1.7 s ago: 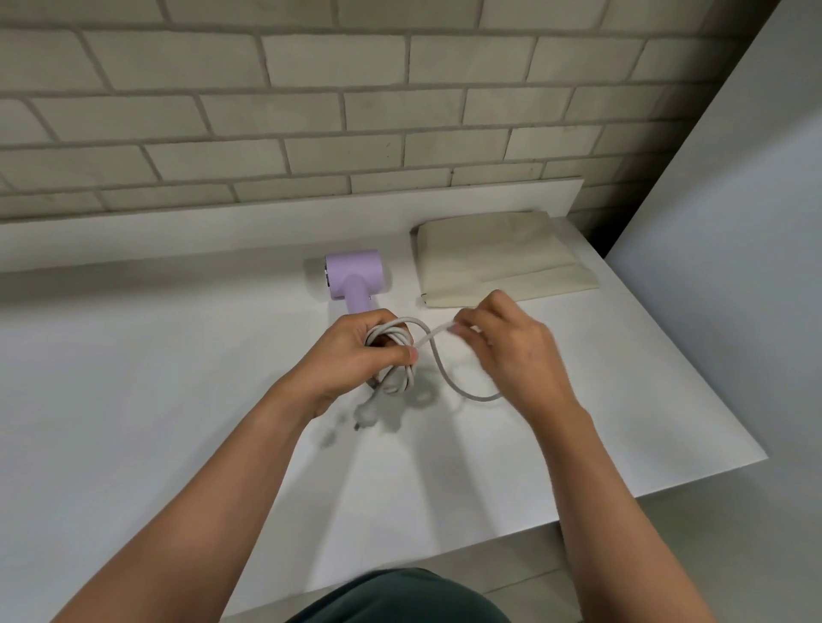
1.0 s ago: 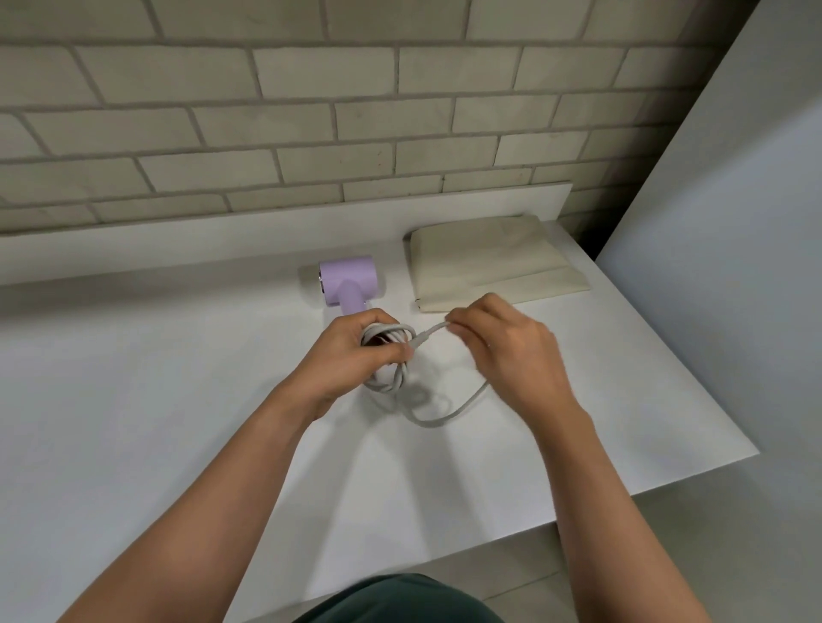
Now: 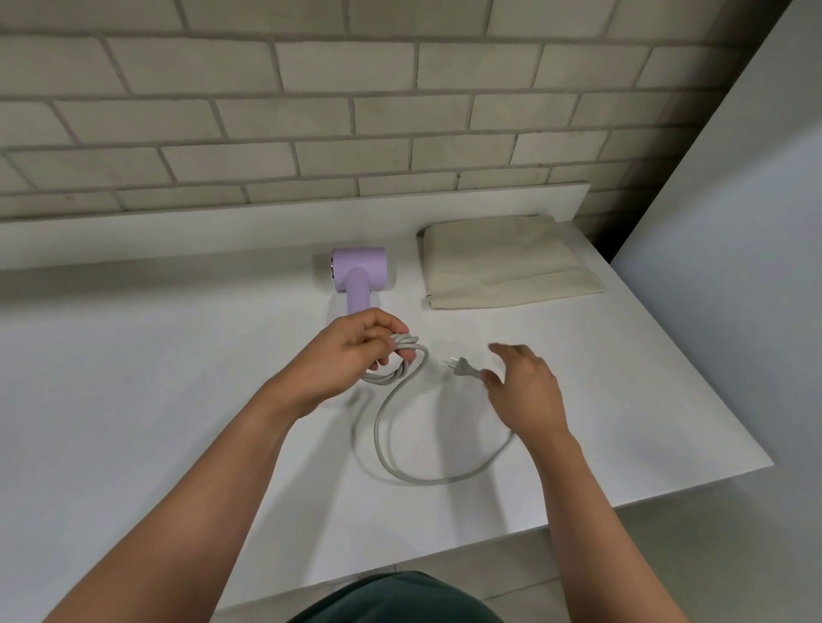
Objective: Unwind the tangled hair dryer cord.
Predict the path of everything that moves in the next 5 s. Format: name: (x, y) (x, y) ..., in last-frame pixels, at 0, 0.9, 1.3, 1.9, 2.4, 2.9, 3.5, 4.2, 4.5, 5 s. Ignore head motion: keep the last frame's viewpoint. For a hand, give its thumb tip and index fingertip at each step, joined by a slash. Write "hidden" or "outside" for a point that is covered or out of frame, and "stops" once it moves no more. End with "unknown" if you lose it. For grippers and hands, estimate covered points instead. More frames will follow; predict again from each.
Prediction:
grey power cord with plug: (401, 367) (407, 363) (406, 362) (407, 362) (413, 346) (402, 361) (412, 347) stops
left hand: (386, 344)/(403, 338) (402, 322)/(410, 315) (406, 308)/(418, 322) (391, 306)/(398, 314) (386, 278)/(390, 284) (402, 312)/(406, 319) (366, 290)/(389, 259) (349, 277)/(350, 258) (404, 308)/(409, 316) (369, 286)/(384, 232)
right hand: (486, 372)/(491, 352) (422, 336)/(422, 334) (415, 332)/(418, 317) (416, 333)/(410, 333) (427, 318)/(429, 309) (408, 339)/(399, 342) (417, 326)/(411, 337) (433, 332)/(421, 336) (425, 326)/(412, 325) (432, 331)/(422, 337)

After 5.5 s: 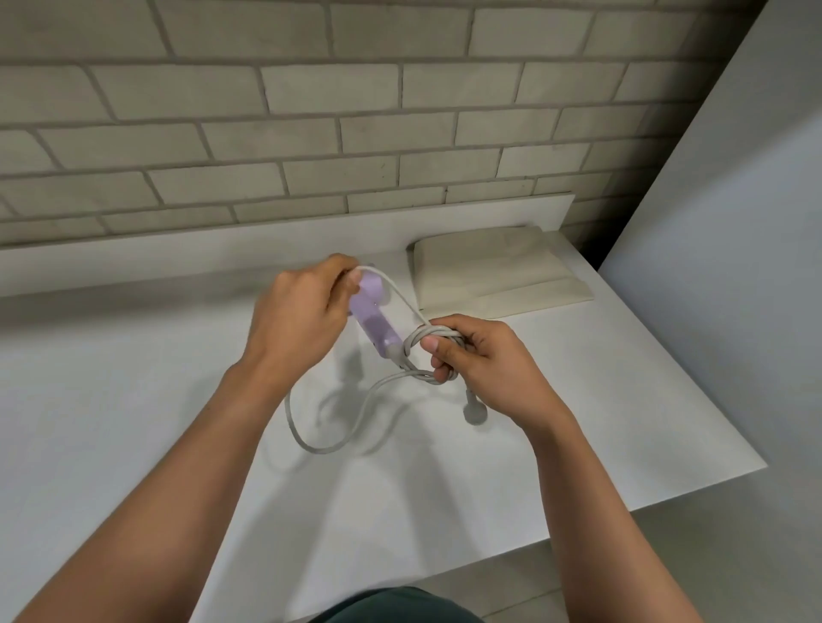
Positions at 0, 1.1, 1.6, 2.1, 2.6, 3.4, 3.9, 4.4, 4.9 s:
grey power cord with plug: (414, 357) (421, 364) (426, 387) (422, 393) (419, 373) (405, 371) (405, 364) (398, 366) (400, 356)
left hand: (350, 270)/(357, 272) (375, 322)/(411, 307) (327, 374)/(346, 378) (371, 417)/(371, 370) (402, 366)/(407, 319) (407, 380)/(416, 327) (384, 359)/(399, 331) (371, 355)/(396, 330) (357, 348)/(388, 320)
right hand: (430, 340)/(423, 344) (428, 348)/(417, 341) (441, 343)/(436, 336) (412, 375)/(411, 346) (437, 350)/(461, 336) (413, 350)/(409, 348) (439, 344)/(438, 347) (421, 355)/(415, 357) (444, 311)/(441, 300)

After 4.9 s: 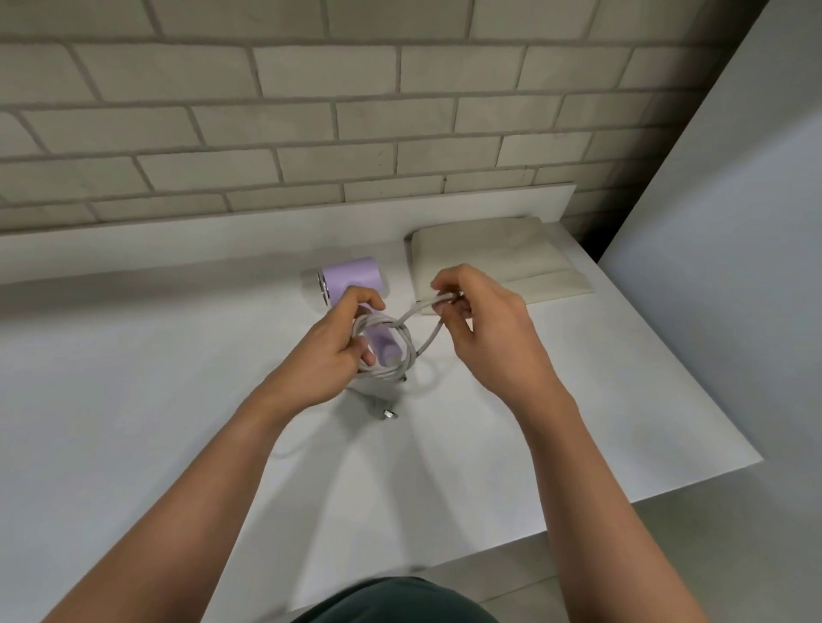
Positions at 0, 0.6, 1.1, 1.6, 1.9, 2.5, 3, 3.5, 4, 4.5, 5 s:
grey power cord with plug: (396, 349) (387, 352) (378, 350) (387, 338) (379, 347) (391, 345) (394, 350) (405, 343) (402, 348) (405, 320) (405, 330)
purple hair dryer: (355, 283) (355, 283) (355, 283) (355, 283) (355, 283) (355, 283) (360, 296) stops
left hand: (352, 340)/(384, 313) (350, 327)/(362, 304) (340, 321)/(363, 300) (350, 307)/(372, 294) (344, 310)/(364, 298) (354, 316)/(359, 316) (373, 335)/(374, 328) (409, 357)/(383, 341) (392, 342)/(388, 336) (376, 313)/(385, 318) (401, 320)/(406, 327)
right hand: (441, 304)/(438, 292) (438, 348)/(426, 325) (430, 360)/(419, 355) (419, 369)/(407, 308) (385, 361)/(383, 315) (409, 356)/(406, 362) (393, 363)/(414, 346) (416, 339)/(413, 335) (423, 345)/(407, 347) (479, 282)/(461, 276) (430, 331)/(422, 314)

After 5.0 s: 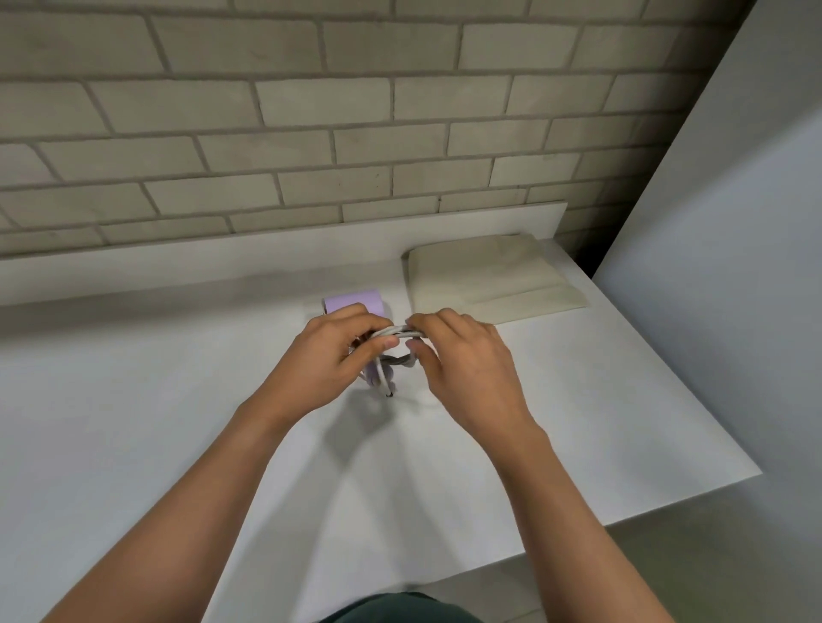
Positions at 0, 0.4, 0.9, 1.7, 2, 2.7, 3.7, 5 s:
grey power cord with plug: (397, 344) (398, 347) (399, 358) (400, 364) (399, 355) (400, 374) (396, 385) (407, 371)
left hand: (393, 334)/(398, 341) (383, 343)/(385, 351) (392, 348)/(397, 360) (389, 355)/(395, 362) (376, 341)/(392, 336) (382, 363)/(387, 359) (399, 412)/(397, 395) (397, 313)/(399, 333)
right hand: (422, 345)/(414, 329) (445, 293)/(439, 285) (420, 354)/(406, 329) (406, 350)/(402, 342) (440, 325)/(437, 325) (476, 386)/(482, 395) (400, 361)/(389, 354) (421, 341)/(425, 342)

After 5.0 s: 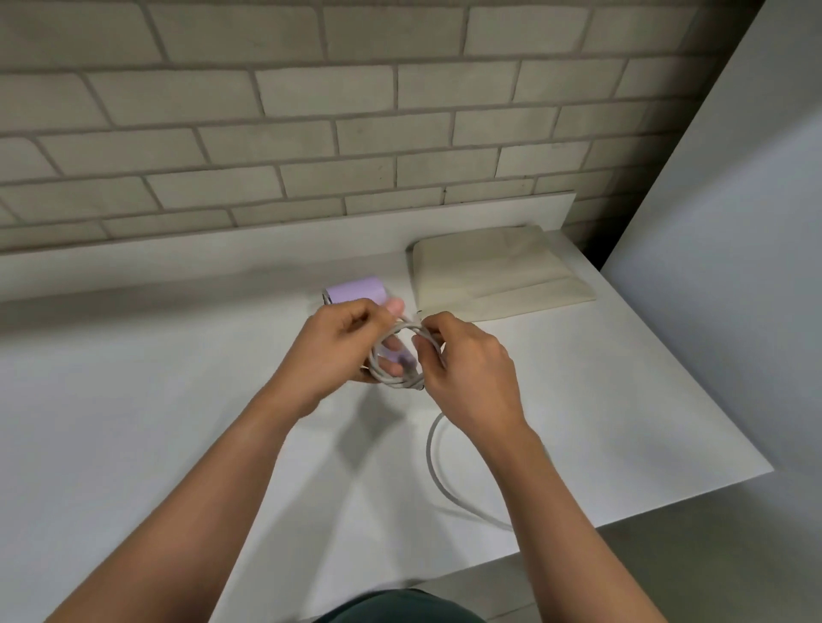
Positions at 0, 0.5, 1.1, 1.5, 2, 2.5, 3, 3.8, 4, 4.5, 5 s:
grey power cord with plug: (411, 367) (405, 379) (399, 380) (399, 376) (398, 386) (408, 371) (403, 386) (403, 387) (402, 383) (406, 375) (400, 381)
purple hair dryer: (358, 293) (350, 315) stops
left hand: (401, 308)/(403, 328) (390, 339)/(395, 358) (396, 335)/(402, 335) (351, 277)/(346, 285) (378, 341)/(390, 308) (386, 277)/(353, 305) (381, 343)/(405, 303) (369, 343)/(397, 317) (392, 346)/(407, 355) (352, 312)/(365, 282) (354, 278)/(353, 291)
right hand: (426, 337)/(429, 338) (407, 355)/(410, 350) (409, 352)/(403, 369) (414, 355)/(404, 368) (413, 361)/(400, 373) (420, 343)/(409, 340) (429, 363)/(405, 369) (424, 365)/(404, 371) (423, 361)/(399, 360) (430, 351)/(411, 358) (436, 347)/(418, 348)

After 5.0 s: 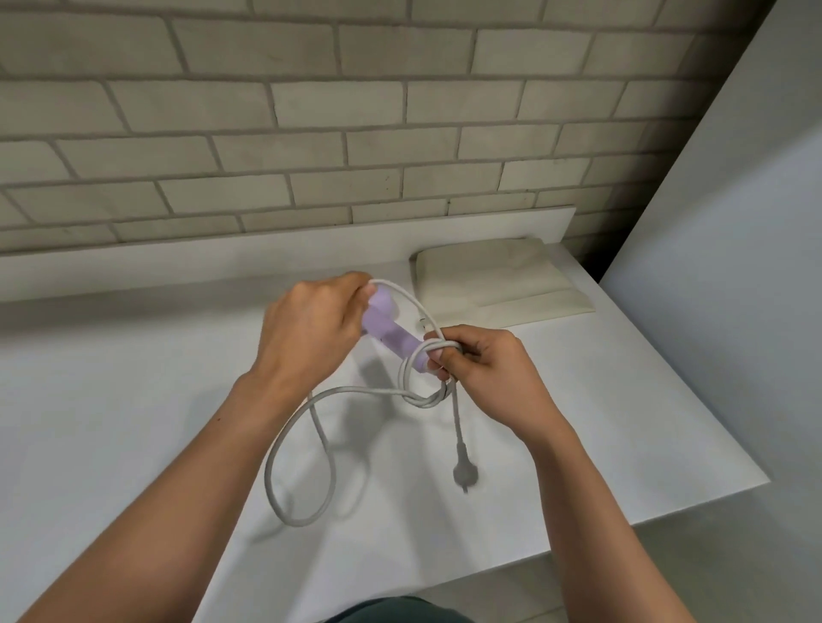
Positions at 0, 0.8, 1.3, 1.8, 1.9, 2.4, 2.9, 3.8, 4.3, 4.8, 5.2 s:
grey power cord with plug: (408, 385) (409, 384) (418, 382) (411, 381) (407, 381) (410, 383) (419, 388) (432, 357) (426, 354) (428, 351) (422, 356)
purple hair dryer: (383, 321) (383, 321) (383, 321) (383, 321) (383, 321) (383, 321) (383, 321) (377, 303) (370, 310) stops
left hand: (366, 284)/(363, 296) (364, 295)/(370, 288) (401, 324)/(423, 315) (346, 321)/(362, 324) (345, 347)/(360, 353) (351, 395)/(359, 413) (396, 390)/(407, 373) (418, 351)/(412, 341) (405, 345)/(422, 347) (410, 335)/(409, 346) (409, 338)/(417, 345)
right hand: (443, 352)/(426, 353) (445, 357)/(431, 362) (434, 352)/(421, 344) (447, 354)/(428, 343) (446, 353)/(431, 345) (449, 351)/(431, 341) (435, 356)/(418, 352) (460, 353)/(464, 338) (463, 329)/(454, 318) (476, 318)/(470, 312) (452, 337)/(439, 304)

